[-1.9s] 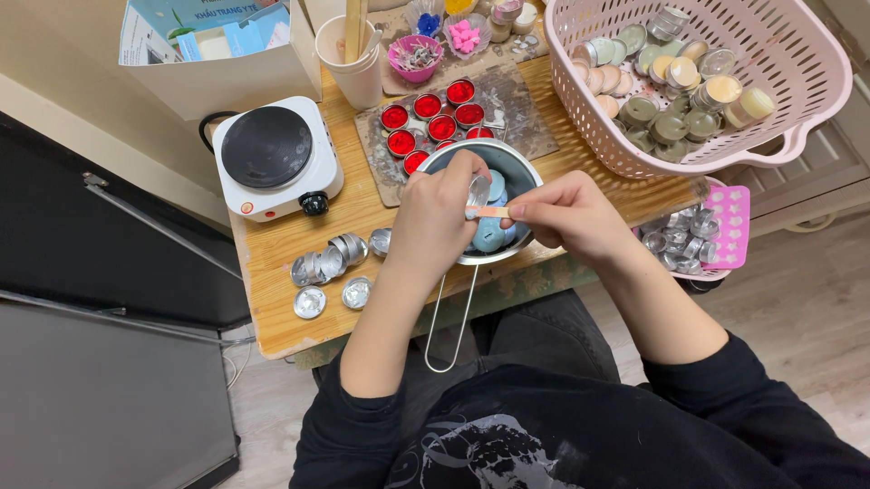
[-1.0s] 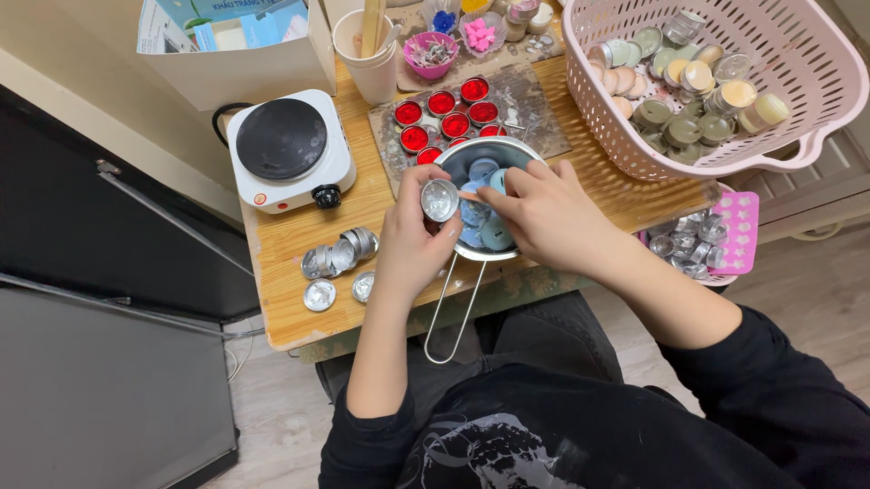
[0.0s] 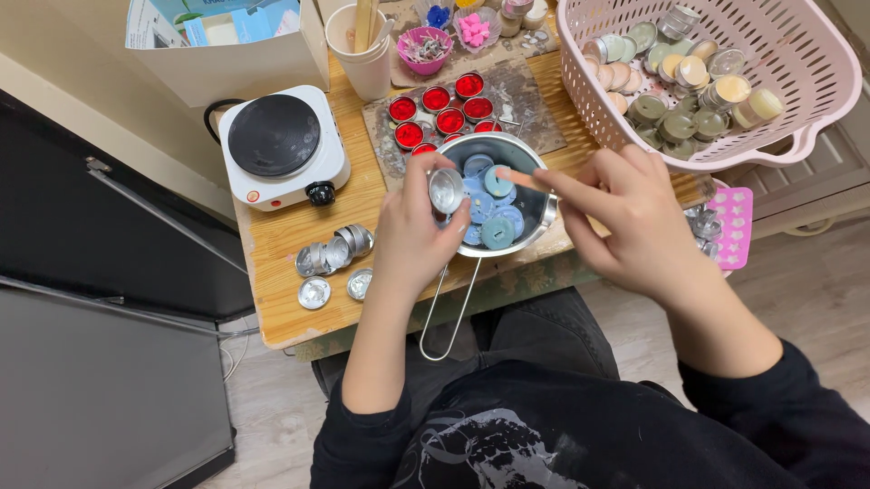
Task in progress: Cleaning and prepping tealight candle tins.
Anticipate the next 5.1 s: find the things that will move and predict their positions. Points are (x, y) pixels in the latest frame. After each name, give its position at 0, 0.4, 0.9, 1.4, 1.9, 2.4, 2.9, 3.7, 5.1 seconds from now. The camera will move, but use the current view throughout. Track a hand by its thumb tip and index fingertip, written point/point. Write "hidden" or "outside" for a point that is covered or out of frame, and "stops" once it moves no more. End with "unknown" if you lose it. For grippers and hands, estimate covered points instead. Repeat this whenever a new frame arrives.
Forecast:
wax-stained wooden stick: (525, 179) (502, 208) (516, 198) (494, 194) (495, 201) (500, 208) (502, 207) (521, 184) (507, 202)
empty aluminium tealight tin: (446, 190) (438, 164) (441, 168) (463, 196) (468, 202) (468, 202) (470, 203) (440, 209) (406, 252)
left hand: (469, 201)/(445, 165) (457, 184)/(432, 140) (472, 189)/(435, 140) (490, 203)/(476, 178) (490, 211)/(482, 188) (491, 209)/(478, 186) (492, 219)/(482, 186) (474, 222)/(456, 190) (443, 260)/(414, 234)
right hand: (567, 208)/(541, 176) (551, 237)/(523, 209) (552, 225)/(531, 197) (534, 212)/(520, 193) (537, 217)/(521, 198) (541, 216)/(523, 202) (541, 209)/(529, 200) (558, 192)/(546, 182) (536, 220)/(526, 203)

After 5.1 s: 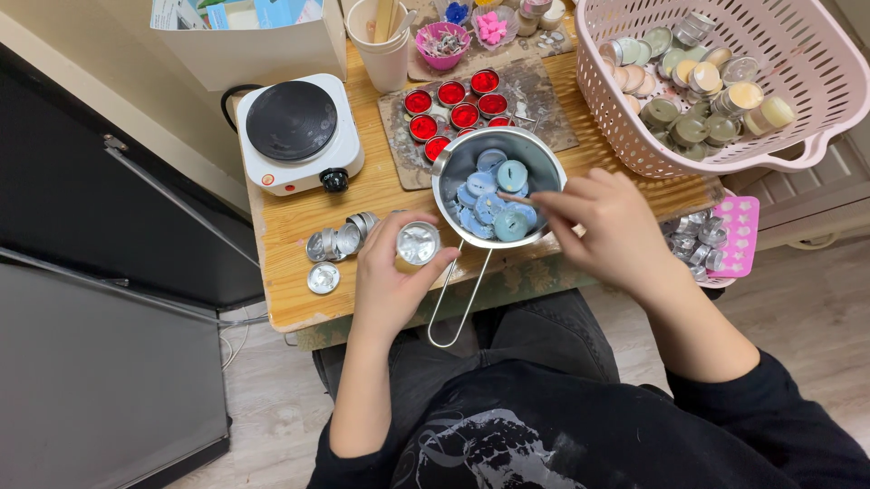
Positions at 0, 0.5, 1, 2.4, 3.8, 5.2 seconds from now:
steel melting pot with blue wax: (498, 187) (498, 187) (498, 187) (498, 187) (494, 185) (283, 132)
wax-stained wooden stick: (521, 198) (528, 150) (535, 174) (530, 169) (568, 176) (555, 170)
empty aluminium tealight tin: (417, 243) (496, 192) (501, 194) (502, 203) (401, 292) (401, 292)
left hand: (455, 253)/(427, 225) (523, 207)/(497, 172) (499, 193)/(494, 195) (514, 235)/(495, 182) (462, 299)/(475, 296) (346, 257)/(353, 253)
right hand: (548, 217)/(539, 200) (546, 174)/(544, 194) (516, 187)/(512, 187) (519, 190)/(510, 185) (594, 189)/(586, 212) (573, 184)/(564, 195)

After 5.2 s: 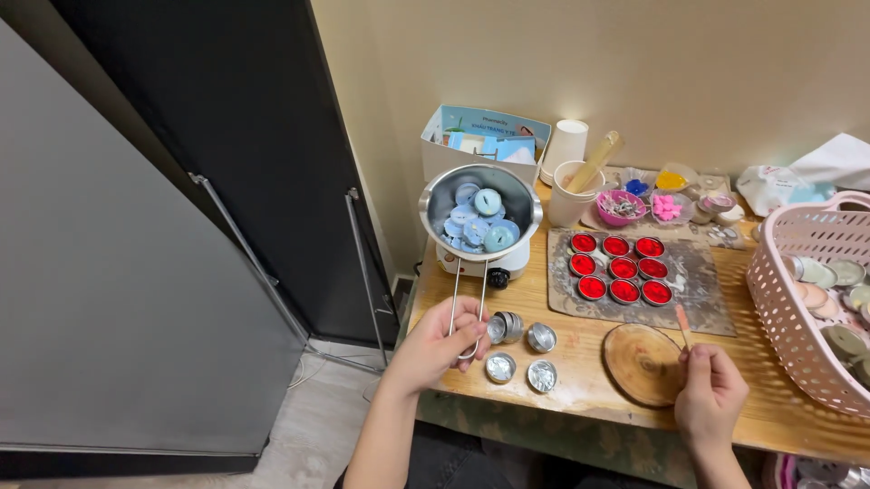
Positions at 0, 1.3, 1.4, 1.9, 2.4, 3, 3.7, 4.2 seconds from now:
left hand: (482, 323)/(486, 323) (482, 286)/(464, 311) (488, 282)/(470, 305) (500, 288)/(472, 294) (499, 289)/(471, 297) (498, 294)/(471, 288) (497, 293)/(473, 291) (485, 308)/(459, 303)

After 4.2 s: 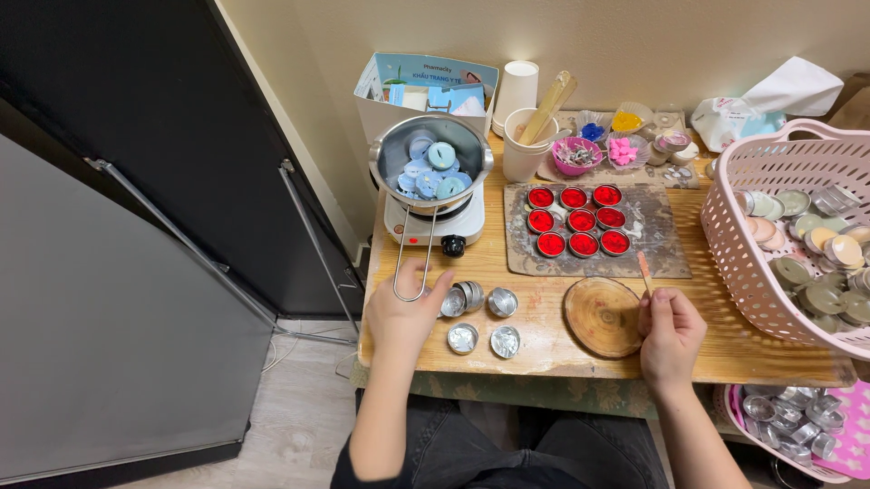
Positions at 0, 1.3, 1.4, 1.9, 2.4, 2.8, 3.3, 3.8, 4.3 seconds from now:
wax-stained wooden stick: (646, 274) (549, 140) (549, 142) (552, 152) stops
empty aluminium tealight tin: (504, 341) (504, 341) (504, 341) (504, 341) (537, 328) (564, 336) hidden hidden hidden
empty aluminium tealight tin: (462, 338) (462, 338) (462, 338) (463, 340) (507, 332) (534, 341) hidden hidden hidden
empty aluminium tealight tin: (502, 302) (502, 302) (502, 302) (502, 302) (554, 309) (568, 315) stops
nested bunch of tealight tins: (459, 299) (459, 299) (459, 299) (470, 299) (519, 295) (542, 304) (555, 301) (569, 296) (569, 296)
white paper tissue: (794, 87) (794, 87) (794, 87) (794, 87) (794, 87) (794, 87) (814, 121) (812, 106) (823, 79)
round wooden coaster: (604, 316) (604, 316) (604, 316) (597, 317) (620, 315) (626, 344) stops
left hand: (451, 275)/(426, 273) (421, 317)/(399, 301) (436, 334)/(399, 293) (492, 362)/(450, 277) (530, 346)/(505, 270) (568, 356)/(537, 270) outside (826, 148)/(786, 145) (836, 141)/(755, 136)
right hand: (659, 293)/(646, 304) (559, 159)/(564, 140) (566, 171)/(571, 148) (553, 334)/(560, 289) (619, 353)/(616, 305) (808, 125)/(823, 90) (809, 128)/(834, 76) (806, 133)/(835, 81) outside/(869, 36)

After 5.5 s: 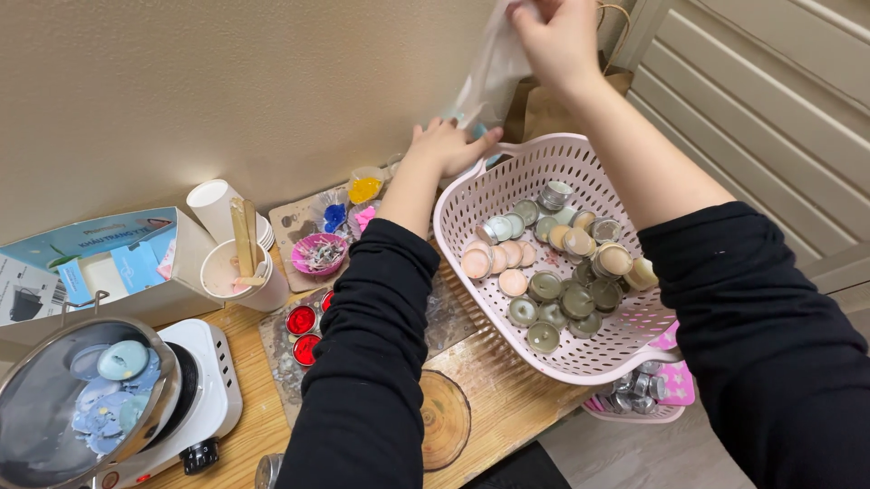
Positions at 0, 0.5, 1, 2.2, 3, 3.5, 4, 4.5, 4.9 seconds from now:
empty aluminium tealight tin: hidden hidden hidden hidden (250, 481) (253, 460) outside (306, 479) (306, 477)
white paper tissue: (495, 65) (494, 31) (409, 234) (317, 476) (402, 378) (404, 384) (394, 391) (291, 472) (318, 464)
left hand: (501, 135)/(475, 149) (397, 66)/(434, 89) (405, 250)/(407, 230) (291, 471)/(305, 455) (268, 488)/(236, 457) (273, 470)/(261, 435) outside/(216, 458) (289, 469)/(303, 428) (332, 485)/(308, 437)
right hand: (515, 10)/(510, 10) outside (412, 156)/(404, 140) (343, 432)/(341, 413) (420, 365)/(417, 341) (425, 371)/(419, 350) (413, 380)/(408, 354) (340, 478)/(326, 448) (333, 453)/(332, 428)

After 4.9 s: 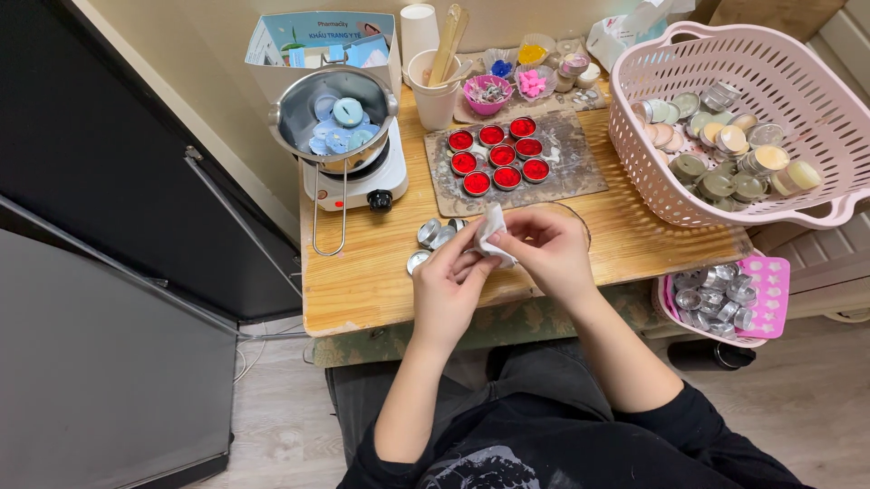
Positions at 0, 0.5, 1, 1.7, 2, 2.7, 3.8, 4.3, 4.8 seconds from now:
empty aluminium tealight tin: (474, 246) (487, 250) (484, 252) (481, 249) (478, 249) (484, 237) (483, 238) (491, 229) (479, 225)
white paper tissue: (493, 234) (503, 248) (499, 253) (495, 249) (493, 249) (499, 238) (497, 242) (503, 234) (501, 227)
right hand: (499, 236)/(500, 221) (502, 244)/(503, 236) (497, 247)/(505, 241) (494, 239)/(501, 242) (491, 247)/(501, 243) (497, 232)/(505, 239) (497, 229)/(501, 234) (504, 224)/(506, 226) (518, 225)/(508, 204)

